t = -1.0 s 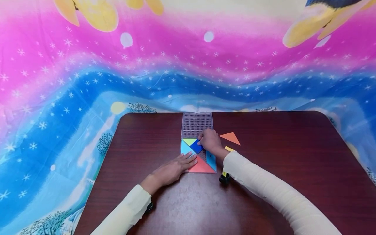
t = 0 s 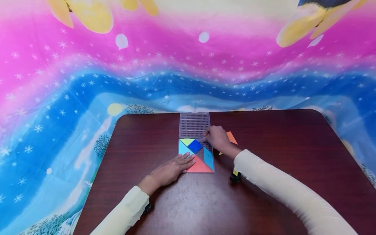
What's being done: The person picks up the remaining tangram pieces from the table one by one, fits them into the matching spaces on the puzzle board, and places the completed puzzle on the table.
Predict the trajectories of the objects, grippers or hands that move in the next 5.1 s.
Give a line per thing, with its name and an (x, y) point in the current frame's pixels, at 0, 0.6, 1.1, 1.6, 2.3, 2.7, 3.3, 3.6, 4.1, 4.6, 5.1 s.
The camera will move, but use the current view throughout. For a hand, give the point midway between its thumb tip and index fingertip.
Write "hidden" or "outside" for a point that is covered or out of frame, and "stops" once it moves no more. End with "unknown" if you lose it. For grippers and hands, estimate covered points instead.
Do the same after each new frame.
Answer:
small yellow triangle tangram piece: (221, 153) (221, 153) (226, 150) (225, 151) (224, 150) (224, 150) (222, 147) (223, 146) (220, 148) (213, 147) (205, 149)
right hand: (206, 138) (227, 147) (226, 149) (225, 149) (225, 150) (226, 149) (226, 150) (226, 150) (222, 147) (215, 144) (207, 146)

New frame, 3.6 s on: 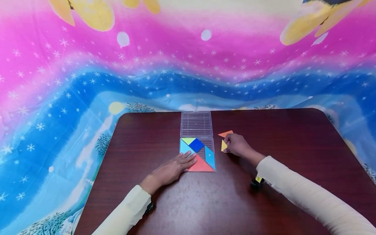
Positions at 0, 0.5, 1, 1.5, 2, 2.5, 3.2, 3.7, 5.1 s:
small yellow triangle tangram piece: (224, 146) (222, 147) (214, 146) (206, 148) (203, 152) stops
right hand: (227, 149) (224, 146) (216, 143) (208, 145) (205, 148) (204, 149) (204, 149) (204, 149) (227, 131)

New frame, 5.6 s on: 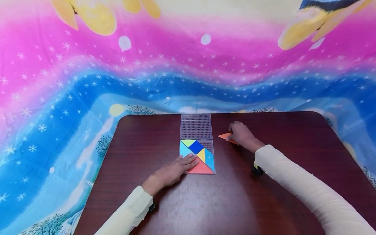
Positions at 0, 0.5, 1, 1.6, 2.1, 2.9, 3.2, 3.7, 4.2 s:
orange triangle tangram piece: (227, 137) (229, 137) (232, 135) (222, 130) (216, 132) (206, 135) (205, 137) (205, 141) (206, 142)
right hand: (231, 136) (231, 135) (233, 133) (227, 127) (221, 128) (210, 132) (208, 133) (208, 136) (209, 139)

